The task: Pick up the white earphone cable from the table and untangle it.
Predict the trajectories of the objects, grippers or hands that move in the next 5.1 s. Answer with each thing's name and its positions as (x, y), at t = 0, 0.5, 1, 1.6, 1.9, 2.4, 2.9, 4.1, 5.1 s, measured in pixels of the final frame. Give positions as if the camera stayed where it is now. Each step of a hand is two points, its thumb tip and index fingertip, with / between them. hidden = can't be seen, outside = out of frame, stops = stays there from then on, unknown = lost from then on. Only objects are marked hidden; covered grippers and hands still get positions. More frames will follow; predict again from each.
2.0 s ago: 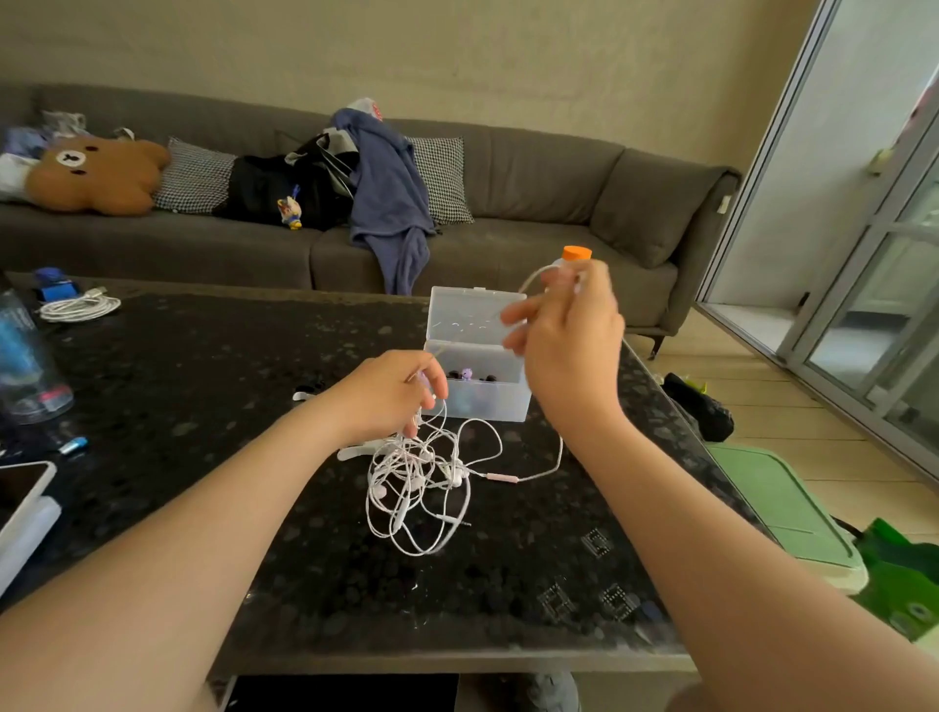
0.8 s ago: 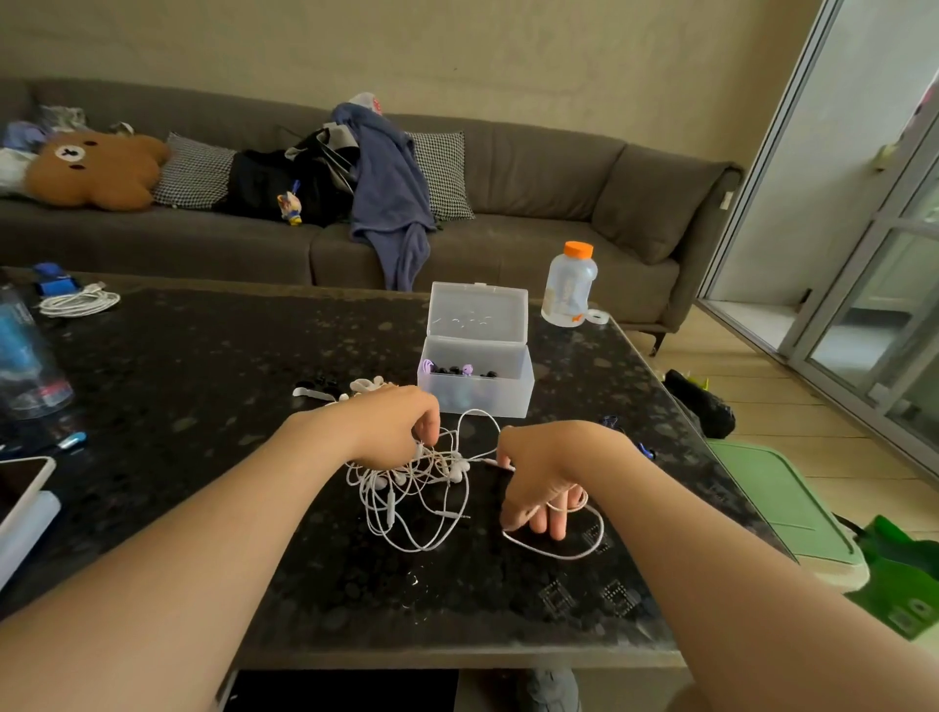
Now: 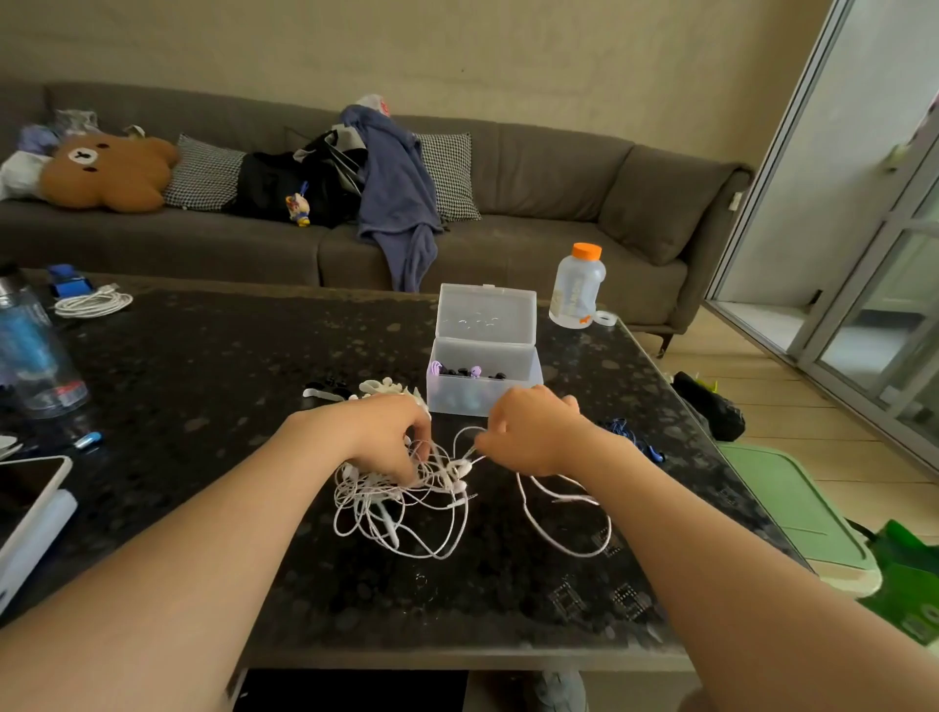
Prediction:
white earphone cable with pink plug: (550, 492) (532, 468) (536, 488) (534, 483) (548, 477) (540, 474) (550, 472) (533, 477) (549, 475)
tangled bunch of white earphones: (399, 496) (420, 456) (418, 437) (413, 457) (413, 460) (434, 443) (431, 401) (434, 406) (464, 491)
left hand: (416, 476)/(426, 456) (445, 382)/(467, 389) (420, 366)/(449, 361) (416, 398)/(452, 396) (442, 415)/(444, 408) (455, 410)/(454, 383) (442, 393)/(431, 375) (431, 465)/(434, 368) (476, 462)/(486, 462)
right hand: (481, 435)/(502, 455) (506, 380)/(504, 409) (484, 387)/(470, 406) (522, 333)/(506, 336) (494, 350)/(491, 342) (503, 306)/(498, 315) (574, 295)/(555, 301) (530, 305)/(518, 326) (541, 319)/(539, 324)

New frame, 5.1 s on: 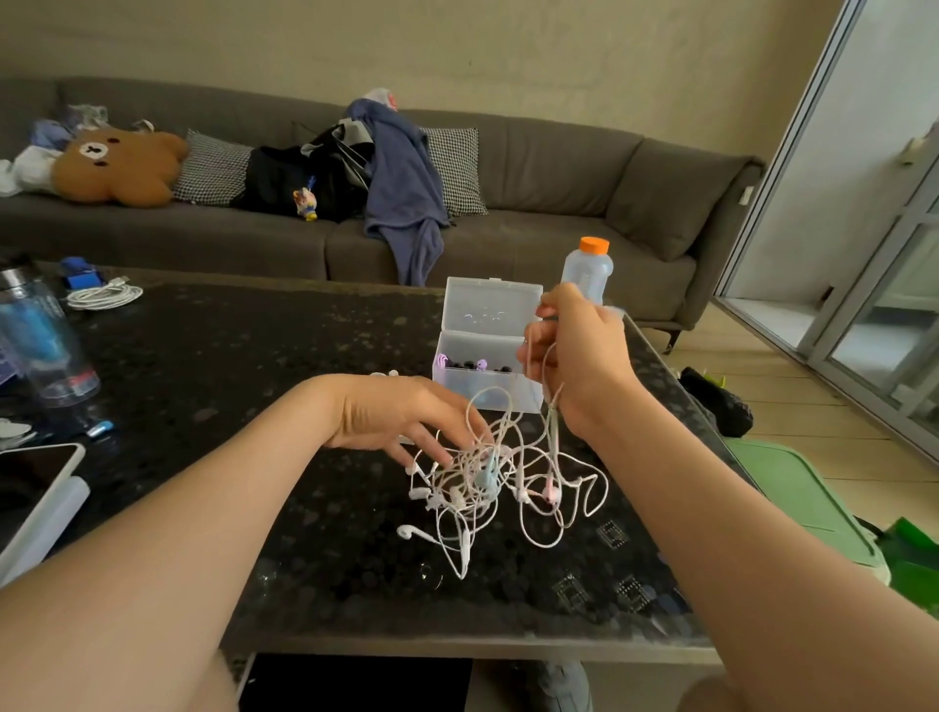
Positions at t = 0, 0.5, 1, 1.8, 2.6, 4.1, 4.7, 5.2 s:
tangled bunch of white earphones: (469, 482) (425, 446) (429, 425) (441, 409) (446, 415) (449, 432) (447, 430) (451, 448)
left hand: (481, 453)/(492, 453) (470, 429)/(465, 396) (436, 399)/(445, 399) (459, 398)/(445, 385) (456, 402)/(443, 359) (479, 372)/(471, 390) (465, 379)/(477, 394) (480, 399)/(492, 391)
right hand: (548, 311)/(546, 316) (580, 277)/(561, 292) (522, 394)/(521, 386) (494, 369)/(495, 395) (488, 354)/(490, 362) (470, 380)/(478, 376) (469, 373)/(475, 365) (489, 365)/(483, 388)

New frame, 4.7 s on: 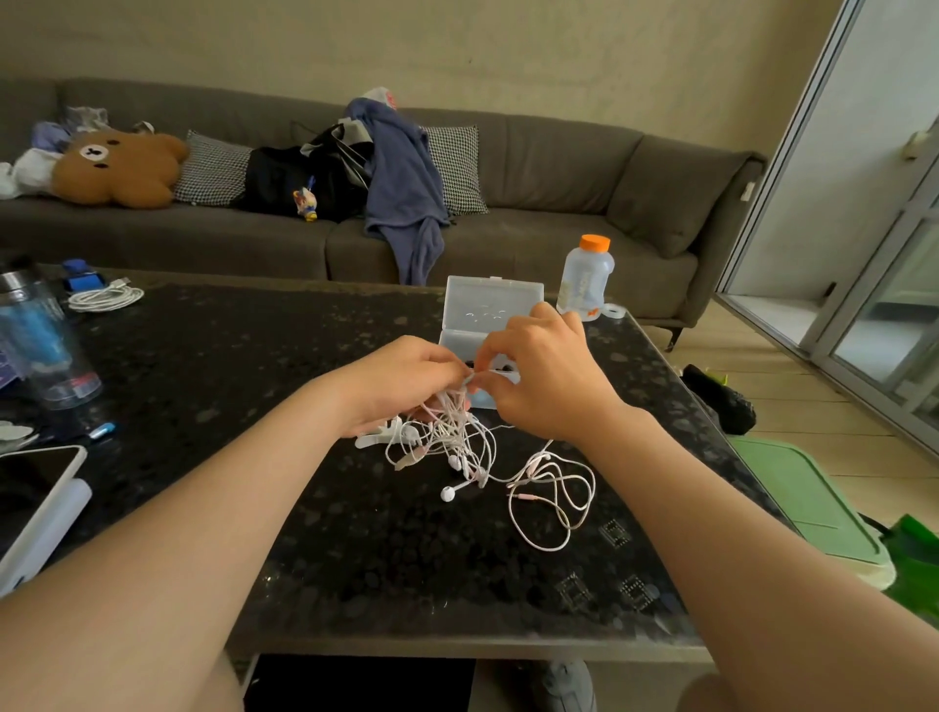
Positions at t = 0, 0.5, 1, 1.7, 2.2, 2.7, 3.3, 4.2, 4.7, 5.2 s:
white earphone cable with pink plug: (546, 482) (550, 479) (550, 479) (553, 473) (544, 479) (549, 481) (539, 474) (539, 463) (543, 463) (531, 462)
tangled bunch of white earphones: (446, 430) (445, 438) (444, 432) (441, 420) (397, 484) (406, 464) stops
left hand: (465, 378)/(478, 394) (480, 398)/(493, 390) (487, 391)/(470, 371) (501, 343)/(474, 371) (476, 440)/(424, 443) (495, 502)/(479, 490) (467, 353)/(457, 395) (524, 386)/(518, 360) (483, 352)/(487, 367) (468, 336)/(502, 374)
right hand: (470, 372)/(475, 364) (489, 364)/(484, 387) (489, 362)/(486, 389) (521, 336)/(520, 361) (498, 406)/(505, 421) (510, 432)/(519, 446) (541, 332)/(533, 338) (537, 300)/(519, 303) (569, 291)/(555, 295) (488, 339)/(474, 344)

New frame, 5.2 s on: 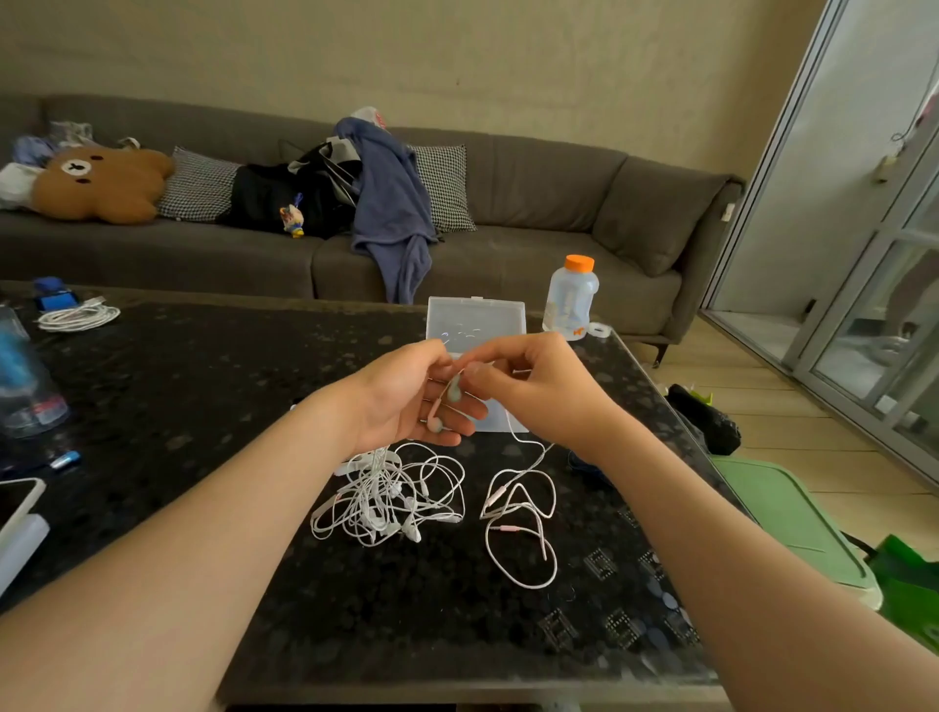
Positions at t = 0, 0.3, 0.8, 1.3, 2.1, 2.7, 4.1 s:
left hand: (449, 361)/(484, 400) (450, 385)/(480, 411) (456, 387)/(473, 407) (443, 392)/(454, 409) (442, 347)/(463, 347) (418, 380)/(451, 373) (449, 371)/(477, 389)
right hand: (469, 365)/(454, 370) (467, 394)/(465, 390) (487, 374)/(472, 384) (473, 375)/(473, 400) (477, 371)/(469, 412) (433, 391)/(450, 435) (449, 400)/(451, 404)

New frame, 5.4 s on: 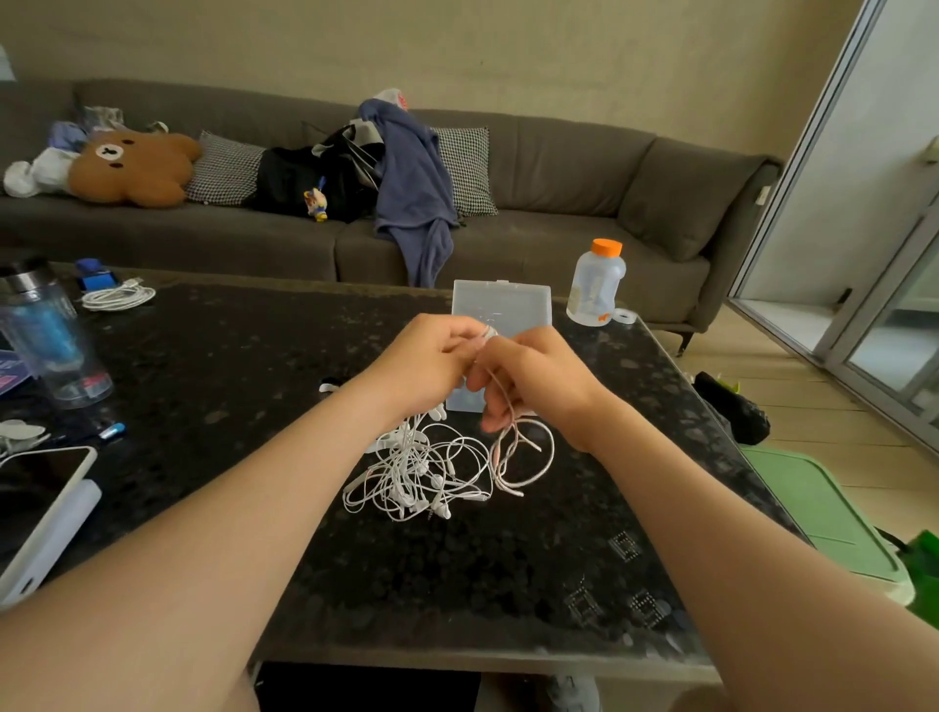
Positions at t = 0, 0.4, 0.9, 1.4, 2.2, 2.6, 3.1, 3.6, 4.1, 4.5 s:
white earphone cable with pink plug: (514, 426) (539, 396) (501, 325) (478, 345) (489, 337) (491, 348) (510, 348) (485, 332) (496, 355) (486, 333)
left hand: (481, 342)/(497, 352) (494, 345)/(513, 363) (501, 315)/(526, 324) (471, 346)/(489, 337) (485, 326)/(504, 321) (483, 351)/(492, 372) (505, 349)/(529, 365) (481, 326)/(500, 322) (481, 348)/(493, 378) (485, 326)/(511, 335)
right hand: (483, 356)/(476, 391) (522, 322)/(527, 355) (522, 311)/(513, 351) (478, 388)/(475, 408) (485, 376)/(472, 408) (494, 373)/(486, 395) (533, 328)/(532, 354) (492, 391)/(493, 413) (528, 332)/(524, 353) (499, 365)/(489, 398)

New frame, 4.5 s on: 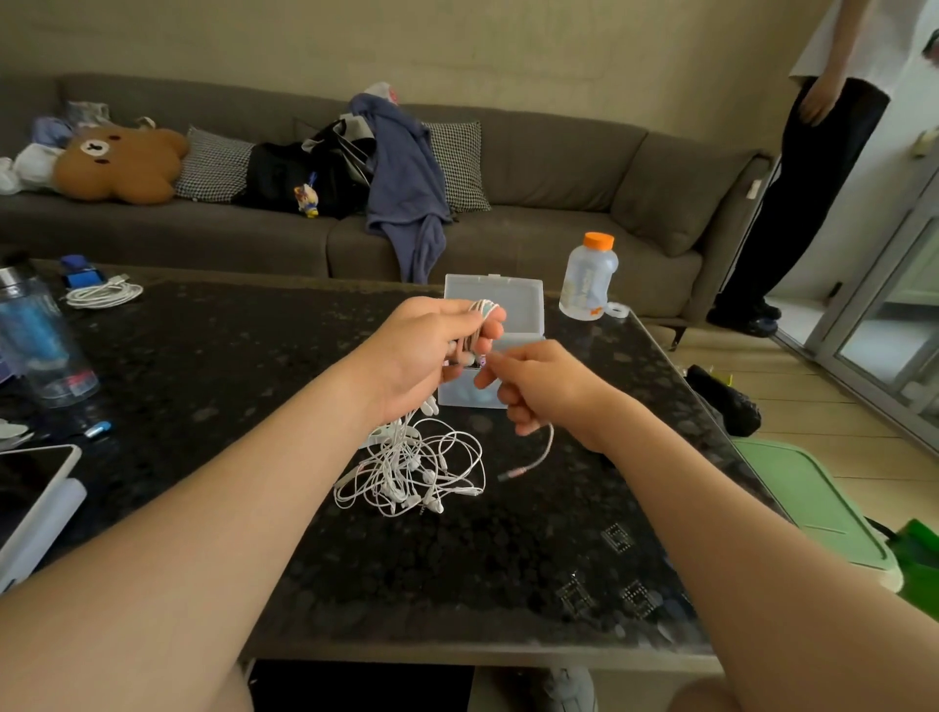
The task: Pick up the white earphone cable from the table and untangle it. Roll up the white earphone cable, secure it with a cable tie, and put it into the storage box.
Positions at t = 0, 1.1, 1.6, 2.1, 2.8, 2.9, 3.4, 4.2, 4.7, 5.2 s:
white earphone cable with pink plug: (477, 326) (490, 341) (463, 330) (466, 354) (454, 330) (453, 329) (430, 298) (355, 331) (363, 361) (356, 370)
left hand: (475, 319)/(502, 328) (482, 331)/(514, 345) (460, 317)/(478, 331) (460, 344)/(480, 374) (437, 331)/(450, 328) (439, 320)/(451, 327) (409, 289)/(432, 312) (337, 330)/(340, 323) (342, 355)/(349, 357) (335, 374)/(337, 372)
right hand: (490, 358)/(480, 392) (527, 337)/(509, 353) (471, 372)/(466, 400) (464, 353)/(470, 371) (461, 338)/(460, 342) (457, 334)/(455, 341) (442, 307)/(431, 310) (410, 397)/(418, 381) (397, 386)/(409, 385) (371, 387)/(380, 386)

